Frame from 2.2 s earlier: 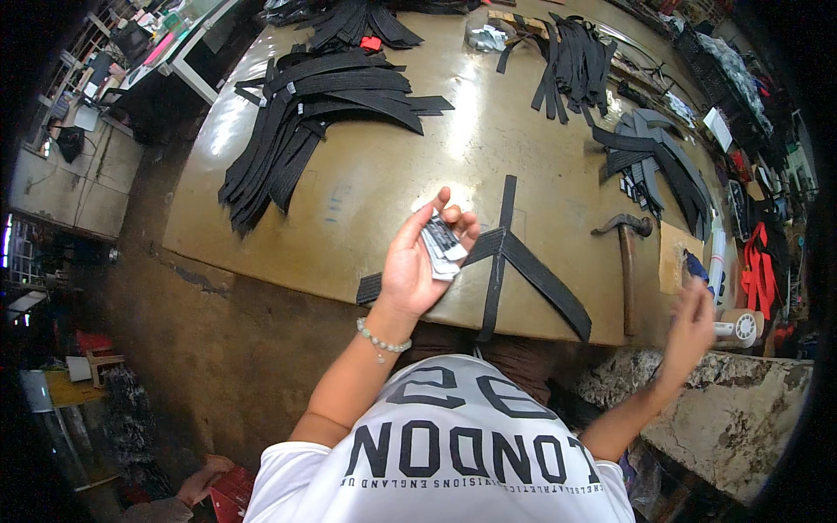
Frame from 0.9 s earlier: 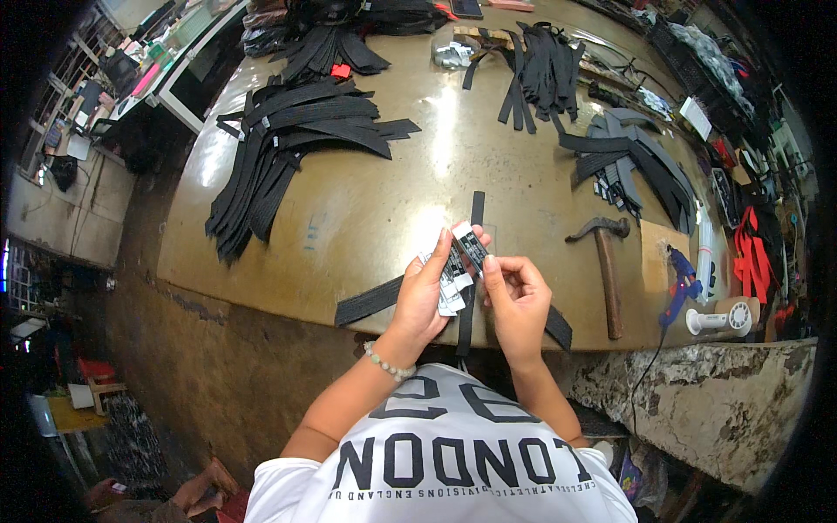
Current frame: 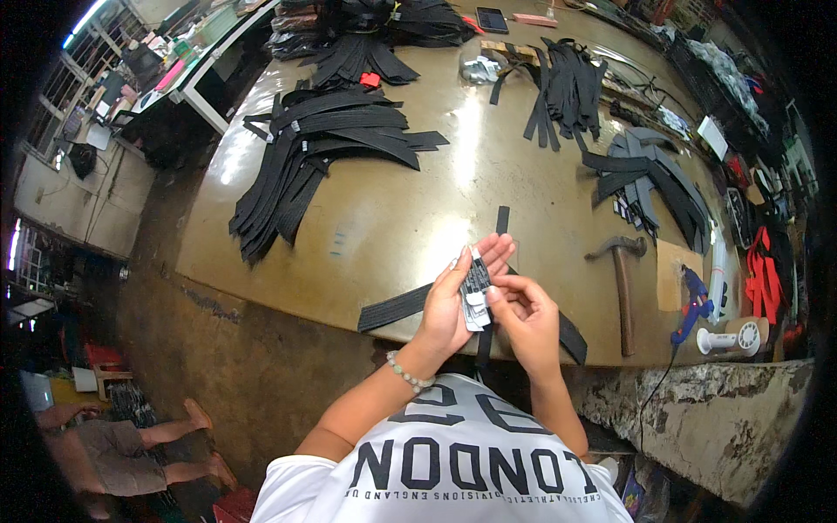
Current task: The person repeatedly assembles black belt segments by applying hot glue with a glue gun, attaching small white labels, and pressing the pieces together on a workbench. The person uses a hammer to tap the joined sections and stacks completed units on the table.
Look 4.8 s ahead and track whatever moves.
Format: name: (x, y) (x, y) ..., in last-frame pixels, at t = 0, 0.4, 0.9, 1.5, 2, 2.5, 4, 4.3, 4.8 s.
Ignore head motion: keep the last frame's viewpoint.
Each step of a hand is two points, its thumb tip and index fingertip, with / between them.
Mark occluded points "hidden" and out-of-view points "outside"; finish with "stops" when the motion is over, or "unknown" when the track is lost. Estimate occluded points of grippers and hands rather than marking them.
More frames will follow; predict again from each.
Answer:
bunch of small white labels: (475, 293) (419, 316) (432, 305) (437, 306) (450, 296) (456, 306) (468, 279) (473, 275) hidden
small white printed label: hidden hidden (480, 317) (482, 299) (495, 299) (496, 308) (496, 272) (505, 277) (517, 277)
left hand: (462, 248)/(495, 236) (395, 271)/(427, 254) (468, 307)/(467, 301) (474, 302)/(474, 296) (485, 299)/(486, 303) (490, 306)/(488, 305) (484, 283)/(479, 273) (486, 278)/(478, 269) (495, 284)/(498, 263)
right hand: (493, 289)/(491, 280) (443, 312)/(442, 304) (499, 316)/(497, 314) (512, 301)/(507, 279) (518, 308)/(515, 289) (511, 307)/(503, 301) (501, 279)/(515, 286) (505, 280)/(512, 263) (528, 209)/(522, 202)

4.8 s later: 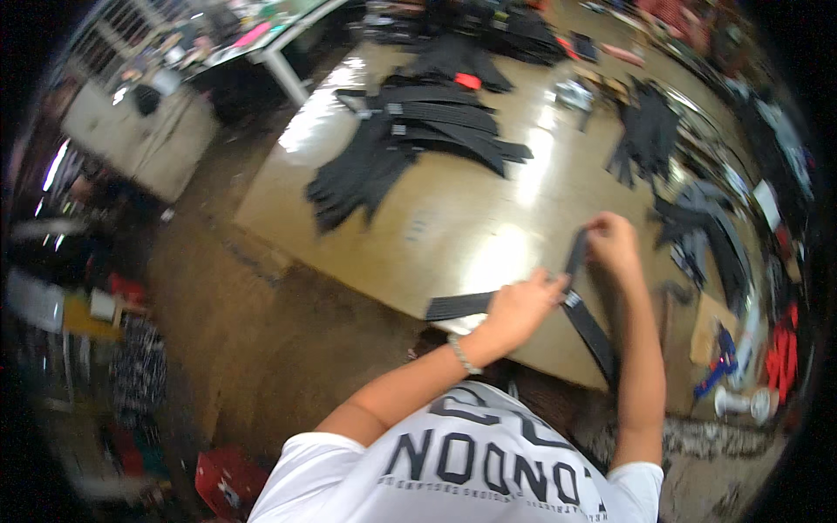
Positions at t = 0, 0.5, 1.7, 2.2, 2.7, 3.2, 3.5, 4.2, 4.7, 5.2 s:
bunch of small white labels: hidden hidden hidden hidden (545, 288) (522, 288) (489, 248) (407, 159) (524, 209) (515, 209)
black Y-shaped belt assembly: (568, 293) (570, 281) (560, 286) (554, 285) (552, 291) (553, 290) (572, 271) (430, 100) hidden hidden
claw hammer with wooden handle: (668, 320) (668, 320) (591, 304) (636, 303) (668, 328) (666, 331) stops
left hand: (552, 301)/(558, 283) (556, 297)/(569, 268) (535, 276)/(541, 256) (526, 275)/(536, 261) (561, 301)/(543, 280) (531, 299)/(531, 277) (553, 252)/(550, 245) (399, 109)/(404, 108) (515, 165)/(520, 157) (512, 174)/(522, 152)
right hand: (594, 237)/(590, 230) (587, 326)/(580, 295) (603, 303)/(608, 303) (631, 302)/(632, 306) (656, 343)/(676, 326) (659, 343)/(677, 327) (655, 346)/(676, 329) (655, 331)/(682, 309) (534, 220)/(531, 218) (548, 222)/(544, 219)

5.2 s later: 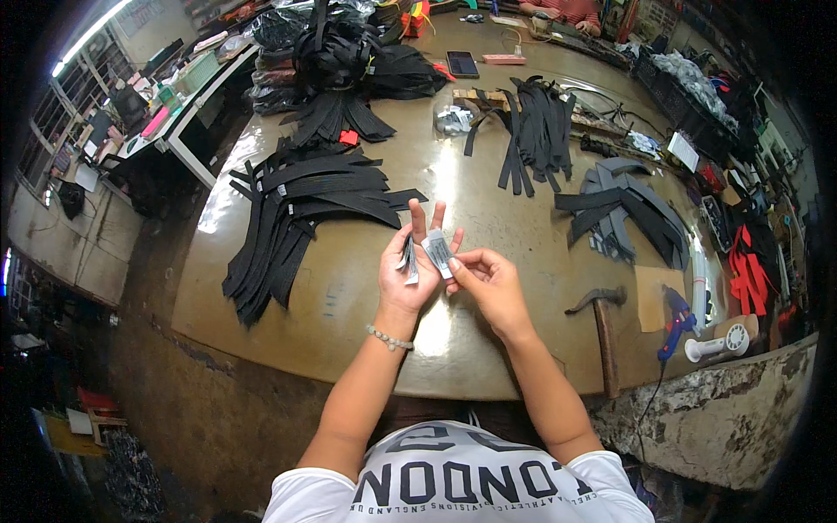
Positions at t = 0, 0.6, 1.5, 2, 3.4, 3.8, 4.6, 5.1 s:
bunch of small white labels: (416, 259) (430, 268) (425, 257) (431, 254) (445, 264) (437, 259) (453, 262) (444, 263)
left hand: (406, 225)/(408, 202) (416, 226)/(438, 212) (401, 223)/(419, 192) (406, 226)/(430, 196) (410, 227)/(445, 223) (438, 227)/(442, 247) (439, 230)/(463, 240) (424, 227)/(454, 231)
right hand: (451, 262)/(448, 259) (450, 264)/(456, 261) (442, 286)/(441, 272) (446, 278)/(449, 269) (478, 256)/(480, 254) (472, 256)/(469, 252) (466, 264)/(466, 267) (453, 271)/(454, 282)

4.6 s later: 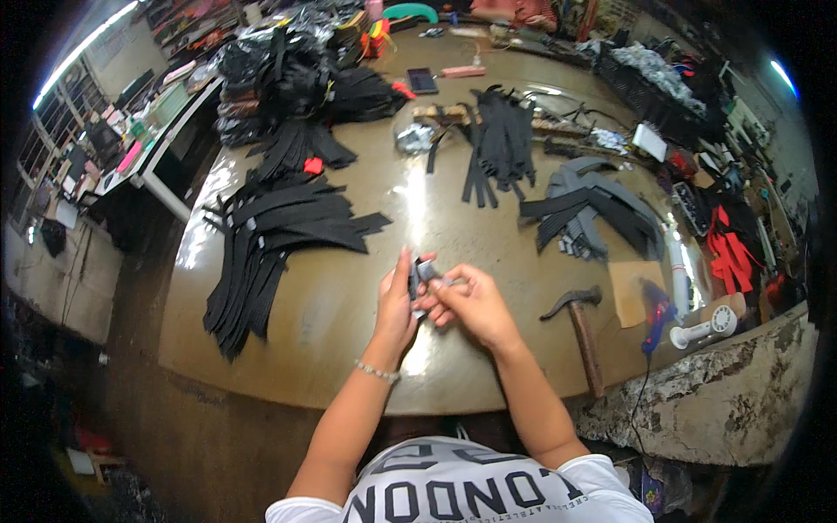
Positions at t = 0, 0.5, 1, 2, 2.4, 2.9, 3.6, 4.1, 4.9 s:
bunch of small white labels: (421, 281) (413, 282) (391, 283) (397, 247) (414, 390) (424, 395) (434, 413) (425, 417) (425, 416)
blue hot glue gun: (658, 311) (658, 311) (658, 311) (658, 311) (658, 311) (658, 311) (658, 311) (658, 311) (501, 315)
long narrow black strap: hidden hidden hidden (429, 216) (443, 289) (438, 265) (450, 302) stops
left hand: (404, 251)/(429, 258) (389, 249)/(420, 250) (385, 238)/(399, 235) (422, 232)/(425, 232) (432, 381)/(432, 369) (442, 390)/(444, 378) (451, 415)/(452, 401) (444, 418)/(442, 406) (444, 418)/(443, 404)
right hand: (434, 282)/(435, 284) (421, 290)/(424, 300) (544, 335)/(557, 323) (529, 342)/(554, 311) (436, 260)/(435, 266) (421, 137)/(420, 143) (451, 293)/(445, 275) (600, 303)/(622, 291) (494, 330)/(508, 299)

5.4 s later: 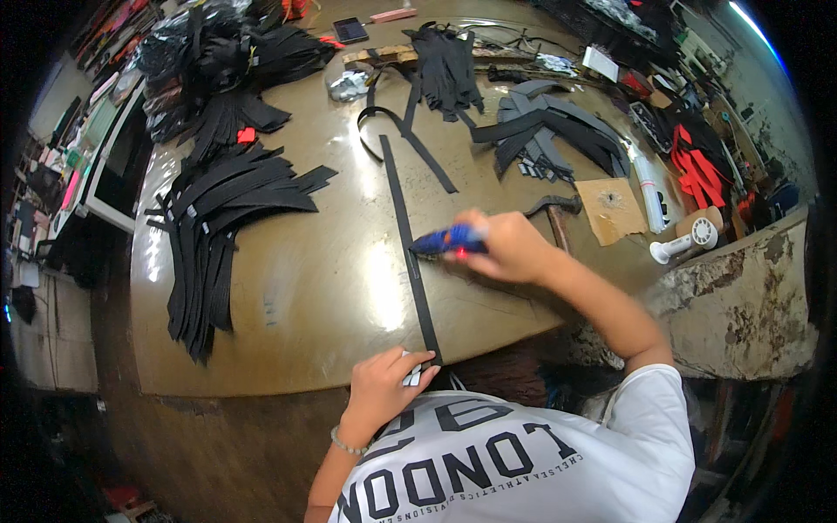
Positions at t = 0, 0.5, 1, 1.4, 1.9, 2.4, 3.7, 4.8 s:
bunch of small white labels: (412, 375) (407, 377) (409, 376) (413, 371) (417, 374) (390, 298) (391, 297) (382, 299)
blue hot glue gun: (452, 241) (642, 225) (642, 227) (642, 227) (642, 227) (642, 227) (456, 232) (647, 229)
wide black V-shaped belt segment: (536, 119) (536, 119) (544, 117) (507, 96) (416, 260) (413, 264) stops
left hand: (433, 370)/(429, 357) (430, 374)/(424, 363) (432, 370)/(427, 359) (434, 369)/(427, 355) (436, 369)/(429, 357) (410, 297)/(405, 289) (403, 286)/(394, 267) (397, 289)/(388, 273)
right hand: (458, 253)/(461, 221) (632, 235)/(636, 252) (538, 122)/(545, 114) (527, 118)/(516, 86) (425, 270)/(421, 254) (424, 276)/(414, 257) (456, 240)/(467, 210) (613, 212)/(614, 217)

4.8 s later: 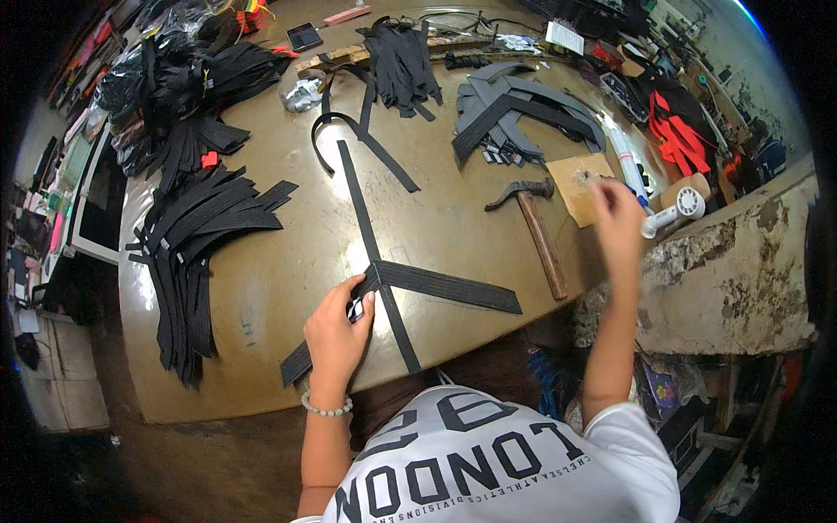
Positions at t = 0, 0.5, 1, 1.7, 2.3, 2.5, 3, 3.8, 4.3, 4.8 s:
bunch of small white labels: (356, 309) (357, 313) (376, 339) (388, 366) (371, 321) (373, 319) (379, 322) (382, 319) (375, 326) (366, 338)
claw hammer with wooden handle: (536, 231) (536, 231) (536, 231) (536, 231) (536, 231) (536, 231) (536, 231) (536, 231) (535, 221) (407, 322)
long narrow black strap: (370, 248) (370, 248) (370, 248) (385, 283) (382, 270) (381, 268) (374, 246) stops
wide black V-shaped belt segment: (379, 273) (378, 278) (391, 302) (390, 304) (392, 303) (392, 306) (394, 299) (393, 298) (390, 302) (394, 305)
small white printed label: hidden (498, 150) (407, 301) hidden hidden hidden (403, 300) stops
left hand: (369, 297)/(359, 281) (370, 304)/(362, 287) (387, 327)/(379, 313) (405, 361)/(398, 340) (393, 312)/(378, 313) (394, 310)/(377, 309) (394, 313)/(389, 290) (394, 310)/(387, 286) (382, 316)/(374, 299) (371, 329)/(363, 317)
right hand: (589, 191)/(592, 195) (500, 156)/(500, 150) (413, 310)/(407, 297) (403, 303)/(399, 290) (404, 304)/(404, 291) (391, 300)/(398, 280) (393, 255)/(409, 247) (441, 308)/(409, 299) (538, 217)/(559, 207) (434, 318)/(450, 301)

